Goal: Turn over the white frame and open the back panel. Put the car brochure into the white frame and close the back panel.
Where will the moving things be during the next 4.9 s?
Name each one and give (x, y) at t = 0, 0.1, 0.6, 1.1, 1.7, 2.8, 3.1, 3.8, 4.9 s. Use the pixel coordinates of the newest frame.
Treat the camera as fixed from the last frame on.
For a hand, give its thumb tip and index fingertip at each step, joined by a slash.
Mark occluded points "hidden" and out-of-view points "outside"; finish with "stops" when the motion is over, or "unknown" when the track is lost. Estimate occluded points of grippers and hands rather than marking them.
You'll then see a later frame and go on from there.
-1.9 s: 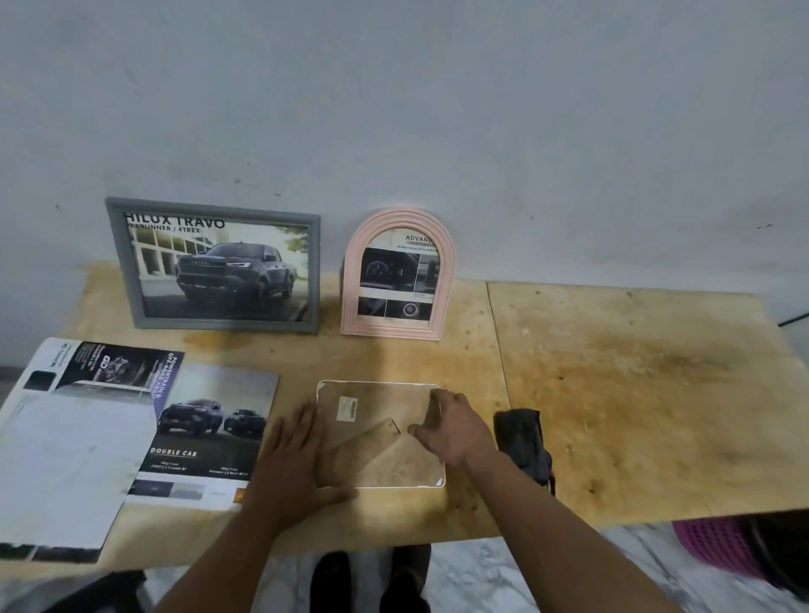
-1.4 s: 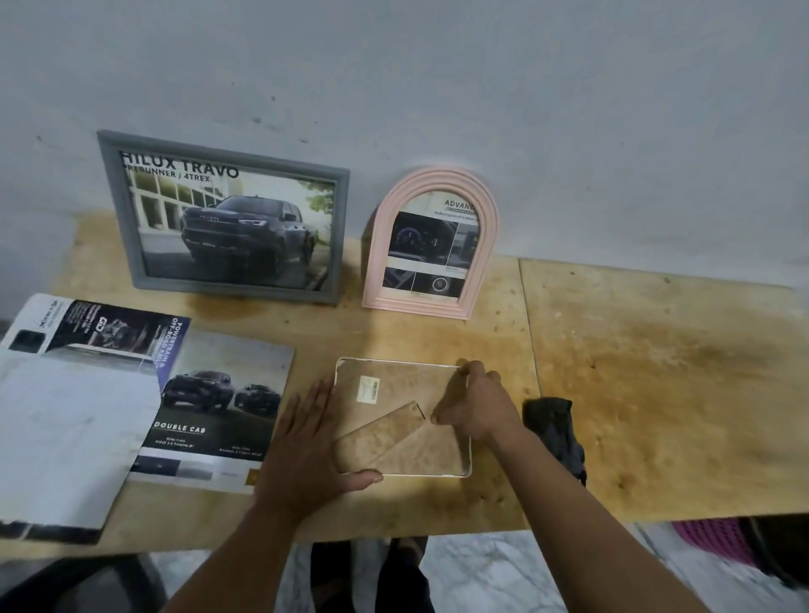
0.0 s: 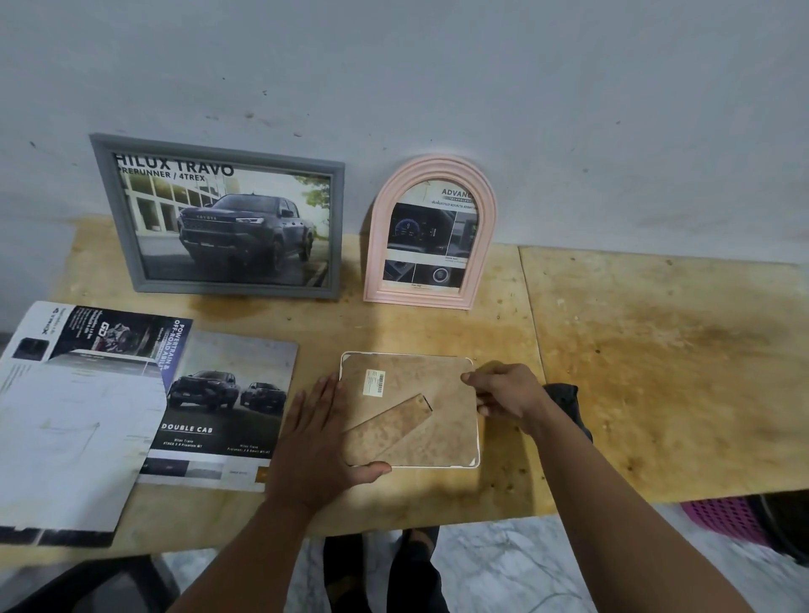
brown back panel with stand: (408, 411) (409, 410) (415, 409) (422, 409) (498, 397) (579, 350) stops
white safety brochure page: hidden hidden hidden hidden (405, 408) (417, 410) (416, 409) (341, 366) (63, 444)
double cab car brochure page: (220, 411) (220, 411) (220, 411) (220, 411) (220, 411) (220, 411) (220, 411) (220, 411) (237, 423)
left hand: (387, 472)/(341, 386) (388, 472)/(340, 386) (390, 470)/(341, 385) (391, 467)/(340, 382) (395, 462)/(336, 375) (404, 435)/(358, 396) (402, 434)/(356, 395) (273, 376)/(276, 371) (110, 545)/(99, 499)
right hand: (464, 379)/(475, 393) (465, 378)/(478, 394) (467, 374)/(480, 407) (483, 387)/(494, 402) (576, 370)/(567, 361) (449, 421)/(468, 356) (443, 430)/(477, 356) (395, 378)/(408, 313) (230, 412)/(243, 334)

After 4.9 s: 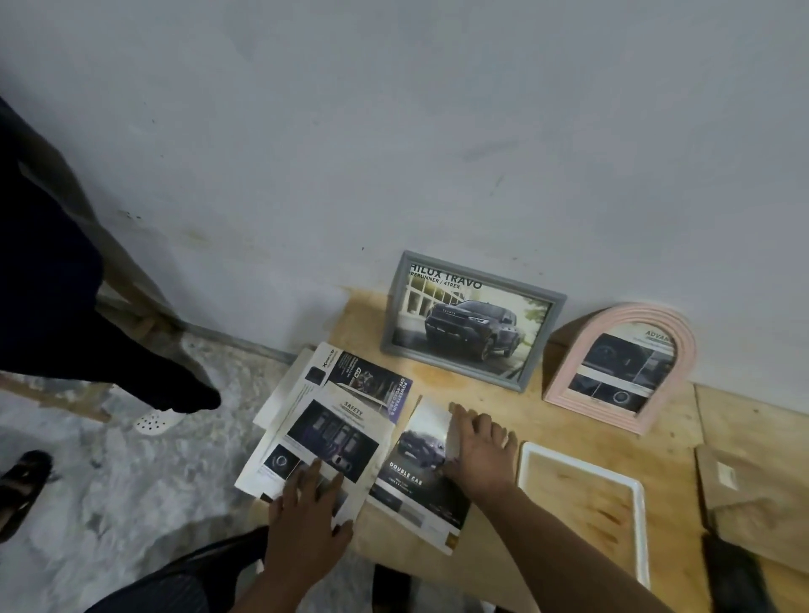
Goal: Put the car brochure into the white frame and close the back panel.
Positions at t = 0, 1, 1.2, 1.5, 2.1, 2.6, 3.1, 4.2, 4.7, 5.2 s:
brown back panel with stand: (761, 508) (761, 508) (761, 508) (761, 508) (752, 507) (762, 505) (634, 524) (583, 516) stops
double cab car brochure page: (427, 473) (568, 516) (564, 509) (558, 508) (543, 506) (549, 506) (521, 498) hidden hidden hidden
left hand: (350, 540)/(338, 500) (542, 517)/(523, 491) (544, 529)/(549, 520) (550, 542)/(527, 490) (546, 549)/(525, 492) (553, 538)/(526, 483) (548, 529)/(541, 502) (577, 513)/(556, 464) (577, 543)/(567, 476) (546, 539)/(565, 477)
right hand: (441, 465)/(460, 405) (647, 553)/(655, 536) (638, 541)/(644, 520) (643, 549)/(647, 516) (782, 518)/outside outside (721, 557)/(713, 543) (637, 536)/(645, 489) (623, 561)/(623, 488) (644, 579)/(623, 488)

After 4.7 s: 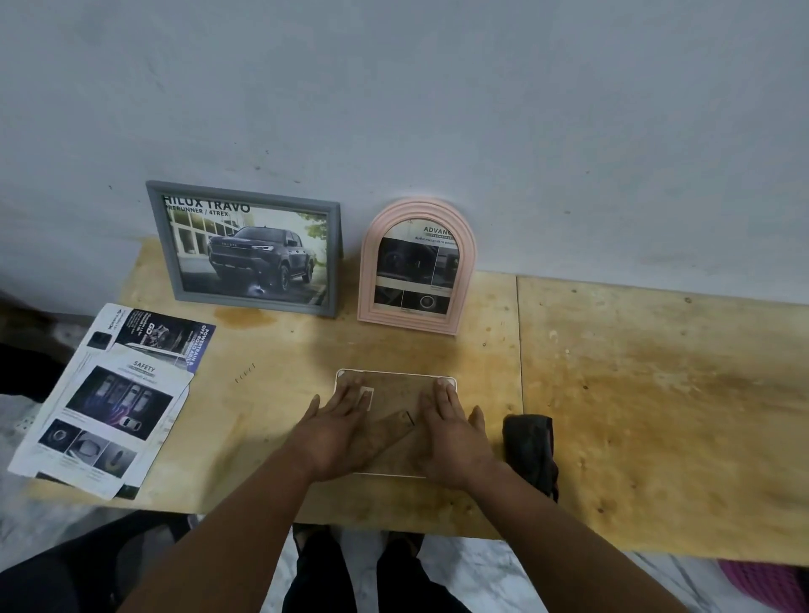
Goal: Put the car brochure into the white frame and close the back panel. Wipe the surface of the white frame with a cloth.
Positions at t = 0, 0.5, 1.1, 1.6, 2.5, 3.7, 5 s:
white picture frame: (394, 423) (394, 423) (394, 423) (396, 425) (421, 378) (434, 416) (432, 424)
black cloth pouch: (530, 454) (530, 454) (530, 454) (530, 454) (531, 455) (541, 452) (419, 384)
left hand: (370, 451)/(369, 390) (345, 453)/(366, 391) (346, 452)/(366, 390) (366, 446)/(362, 399) (384, 411)/(378, 395) (394, 440)/(387, 446) (408, 480)/(387, 409)
right hand: (415, 457)/(424, 390) (436, 468)/(425, 390) (442, 453)/(424, 389) (446, 441)/(444, 397) (531, 432)/(556, 419) (556, 440)/(524, 435) (421, 380)/(416, 364)

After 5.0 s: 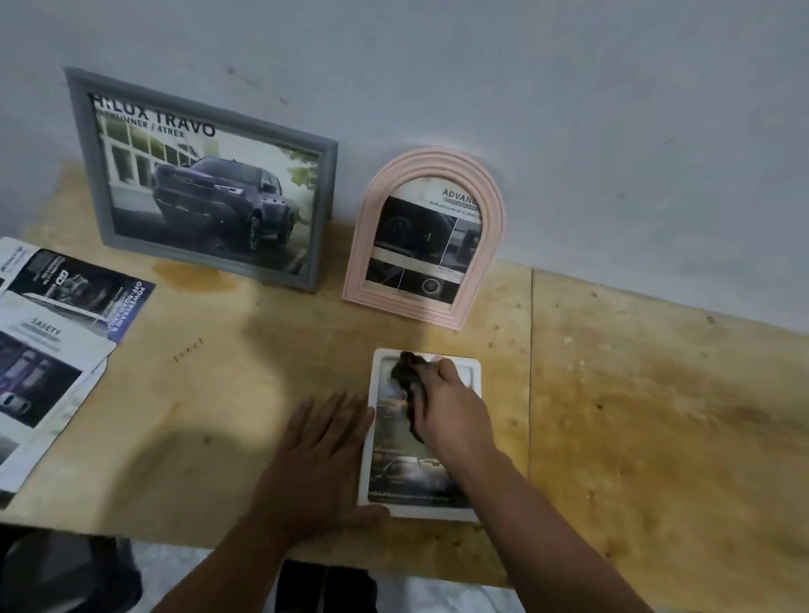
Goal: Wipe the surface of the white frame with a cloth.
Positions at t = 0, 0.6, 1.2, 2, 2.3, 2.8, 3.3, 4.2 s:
black cloth pouch: (411, 386) (413, 403) (405, 464) (416, 390) (396, 414) (418, 405) (405, 463) (422, 480)
right hand: (415, 381)/(409, 360) (425, 389)/(420, 373) (408, 474)/(397, 456) (429, 395)/(419, 374) (402, 433)/(395, 409) (426, 413)/(412, 393) (418, 476)/(406, 452) (435, 492)/(413, 472)

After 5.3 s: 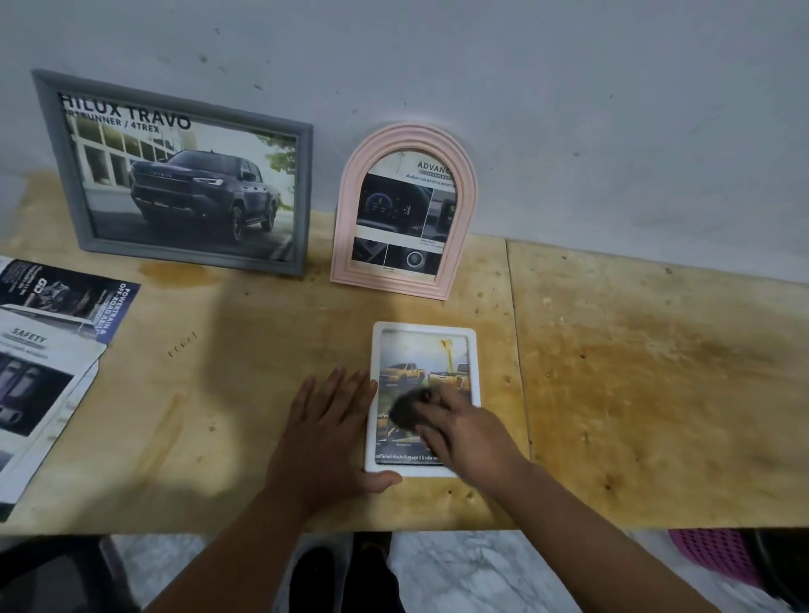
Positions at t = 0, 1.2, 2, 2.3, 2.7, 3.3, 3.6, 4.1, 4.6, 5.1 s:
black cloth pouch: (411, 409) (441, 350) (448, 354) (441, 396) (442, 354) (438, 447) (445, 355) (448, 422) (450, 441) (390, 451)
right hand: (421, 428)/(413, 410) (448, 349)/(444, 341) (460, 356)/(461, 348) (458, 387)/(462, 393) (452, 345)/(456, 345) (457, 441)/(450, 441) (457, 361)/(459, 348) (466, 415)/(462, 422) (463, 443)/(468, 441) (410, 461)/(403, 445)

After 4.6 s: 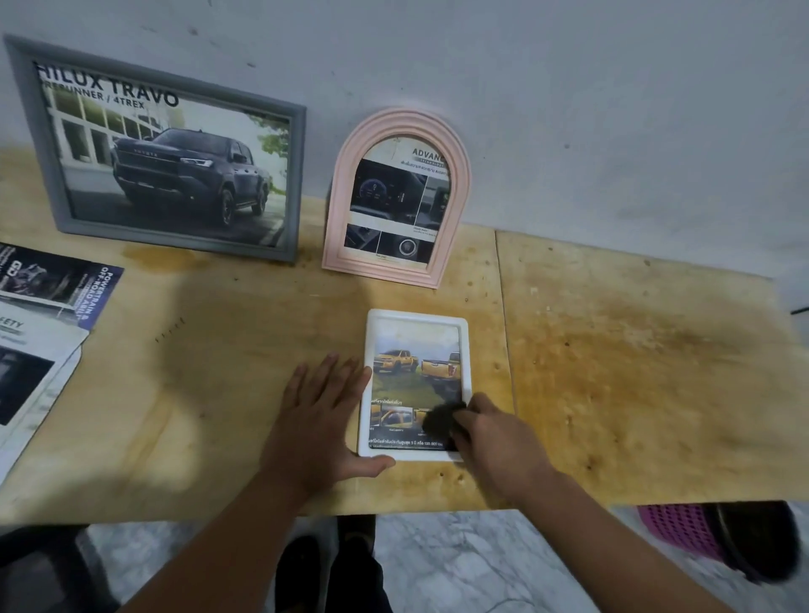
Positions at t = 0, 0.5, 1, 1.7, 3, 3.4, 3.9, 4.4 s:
white picture frame: (416, 386) (416, 386) (416, 386) (416, 386) (416, 386) (416, 386) (415, 388) (485, 348)
double cab car brochure page: (416, 386) (416, 386) (416, 386) (416, 386) (416, 386) (416, 386) (414, 388) (483, 349)
black cloth pouch: (444, 423) (386, 433) (405, 347) (384, 414) (392, 447) (558, 412) (610, 435) (610, 435)
left hand: (390, 464)/(362, 374) (387, 462)/(364, 374) (391, 462)/(364, 371) (389, 463)/(364, 372) (380, 464)/(359, 376) (390, 461)/(361, 373) (397, 410)/(354, 366) (493, 359)/(456, 347)
right hand: (453, 427)/(458, 425) (402, 445)/(395, 429) (417, 349)/(414, 339) (398, 426)/(384, 412) (394, 443)/(386, 434) (527, 428)/(547, 383) (479, 406)/(493, 375) (543, 374)/(548, 335)

